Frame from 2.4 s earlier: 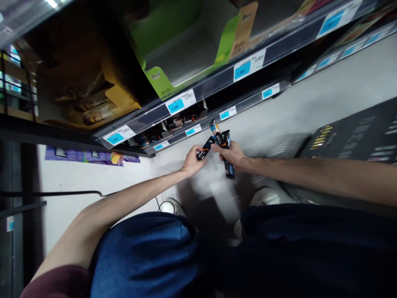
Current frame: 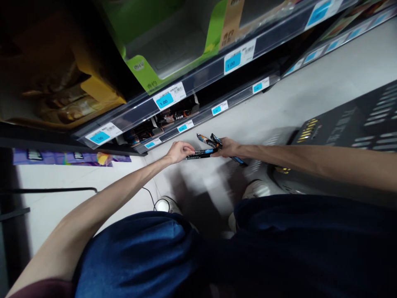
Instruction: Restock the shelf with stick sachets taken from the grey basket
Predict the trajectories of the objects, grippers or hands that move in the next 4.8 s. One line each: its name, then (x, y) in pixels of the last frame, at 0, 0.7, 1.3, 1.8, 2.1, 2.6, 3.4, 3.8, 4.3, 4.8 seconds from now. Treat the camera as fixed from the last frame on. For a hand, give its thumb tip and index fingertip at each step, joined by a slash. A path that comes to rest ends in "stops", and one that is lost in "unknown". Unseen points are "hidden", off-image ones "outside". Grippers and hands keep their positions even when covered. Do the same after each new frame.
black and blue stick sachet: (201, 154) (200, 155) (202, 154) (202, 156) (204, 155) (201, 156) (203, 162) (212, 167) (209, 167) (201, 146)
black and blue stick sachet: (210, 142) (208, 146) (209, 149) (209, 150) (211, 150) (210, 146) (209, 136) (207, 134) (207, 135) (206, 121)
black and blue stick sachet: (228, 151) (229, 151) (229, 153) (231, 155) (232, 155) (231, 152) (228, 143) (227, 140) (227, 142) (223, 141)
left hand: (195, 153)/(195, 152) (192, 147)/(196, 148) (195, 153)/(196, 149) (195, 153)/(197, 150) (195, 152)/(197, 149) (198, 154)/(198, 154) (201, 168)/(198, 164) (214, 180)/(208, 173) (208, 179)/(206, 174) (199, 160)/(198, 148)
right hand: (213, 156)/(216, 149) (217, 159)/(216, 151) (220, 160)/(218, 154) (212, 162)/(218, 160) (209, 153)/(211, 157) (210, 156)/(218, 154) (212, 150)/(217, 143) (211, 148)/(216, 142) (211, 150)/(216, 144) (202, 134)/(211, 136)

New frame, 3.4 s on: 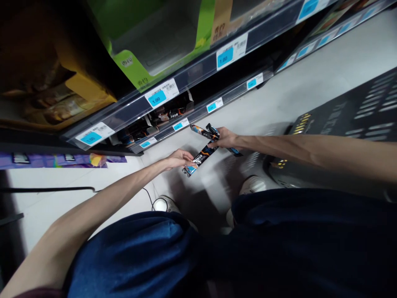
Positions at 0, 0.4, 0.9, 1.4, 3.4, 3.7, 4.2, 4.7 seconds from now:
black and blue stick sachet: (199, 160) (208, 164) (206, 165) (197, 144) hidden hidden hidden hidden
black and blue stick sachet: (205, 133) (202, 132) (202, 133) (201, 119) (201, 134) (202, 135) (198, 143) (202, 159)
black and blue stick sachet: (223, 140) (223, 138) (222, 140) (218, 138) (220, 146) (220, 147) (219, 148) (219, 152)
left hand: (198, 166)/(195, 162) (210, 177)/(204, 171) (205, 177)/(202, 172) (195, 158)/(194, 146) (139, 130)/(137, 132) (143, 127)/(144, 129) (156, 127)/(156, 134) (200, 161)/(201, 161)
right hand: (208, 147)/(213, 140) (207, 146)/(211, 140) (206, 147)/(211, 141) (197, 132)/(206, 134) (200, 134)/(203, 142) (201, 134)/(205, 144) (198, 151)/(203, 148) (207, 164)/(209, 161)

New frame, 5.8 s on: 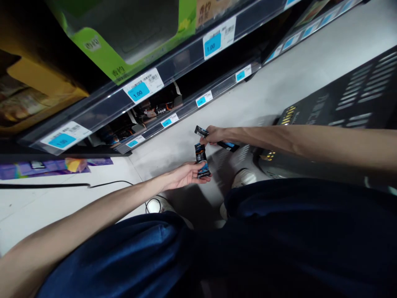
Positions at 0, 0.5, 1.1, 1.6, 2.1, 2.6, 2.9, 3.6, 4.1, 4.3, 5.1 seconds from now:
black and blue stick sachet: (202, 160) (195, 158) (190, 153) (192, 150) (192, 152) (190, 151) (189, 150) (190, 150) (187, 147) (184, 146) (179, 150)
black and blue stick sachet: (216, 139) (211, 141) (207, 139) (208, 136) (209, 135) (208, 134) (207, 134) (207, 136) (204, 144) (200, 150) (195, 140)
left hand: (206, 164)/(208, 168) (202, 163)/(200, 164) (193, 150)/(194, 155) (199, 170)/(196, 161) (199, 174)/(197, 163) (197, 161)/(195, 162) (197, 161)/(194, 162) (197, 161)/(195, 161) (195, 158)/(192, 158) (194, 158)/(190, 154) (193, 162)/(190, 154)
right hand: (200, 146)/(202, 144) (193, 150)/(201, 144) (187, 141)/(197, 139) (188, 138)/(199, 136) (189, 136)/(198, 133) (189, 136)/(196, 133) (189, 136)/(196, 133) (189, 130)/(195, 132) (194, 128)/(196, 137) (190, 136)/(196, 136) (193, 131)/(197, 120)

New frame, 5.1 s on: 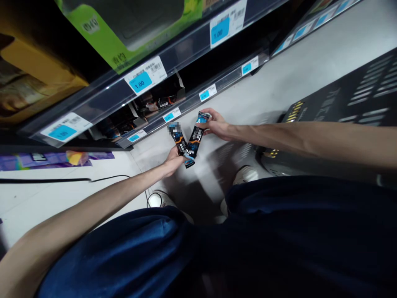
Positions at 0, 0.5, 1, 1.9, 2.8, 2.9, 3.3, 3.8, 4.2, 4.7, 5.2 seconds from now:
black and blue stick sachet: (181, 145) (175, 137) (176, 138) (182, 147) (182, 147) (183, 147) (183, 149) (183, 148) (182, 146) stops
black and blue stick sachet: (197, 135) (193, 136) (192, 146) (195, 146) (192, 139) stops
left hand: (195, 157)/(191, 149) (191, 142)/(186, 138) (193, 144)/(186, 143) (198, 156)/(193, 153) (196, 159)/(192, 153) (196, 160)/(192, 154) (197, 161)/(192, 156) (198, 158)/(193, 154) (195, 152)/(190, 153) stops
right hand: (196, 126)/(200, 115) (202, 136)/(202, 128) (191, 151)/(192, 152) (190, 138)/(196, 145) (189, 144)/(188, 140) (190, 150)/(190, 145) (190, 149)/(190, 147) (190, 137)/(196, 146) (191, 146)/(194, 147) (194, 150)/(192, 146) (195, 151)/(193, 143)

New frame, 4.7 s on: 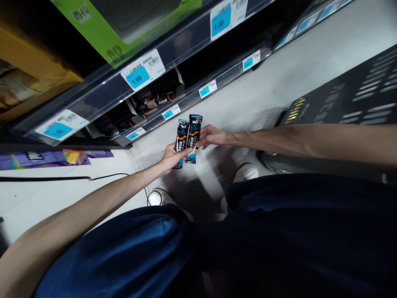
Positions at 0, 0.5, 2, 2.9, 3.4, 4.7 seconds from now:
black and blue stick sachet: (181, 143) (180, 143) (179, 144) (185, 145) (177, 135) hidden
black and blue stick sachet: (193, 138) (192, 138) (192, 143) (189, 141) (180, 138) hidden
left hand: (194, 149)/(189, 150) (193, 149)/(188, 149) (191, 146)/(187, 146) (188, 150)/(188, 140) (178, 153)/(176, 142) unknown
right hand: (194, 148)/(192, 143) (195, 148)/(193, 141) (191, 149)/(192, 146) (185, 150)/(189, 151) (177, 152)/(176, 152) (184, 154)/(183, 155)

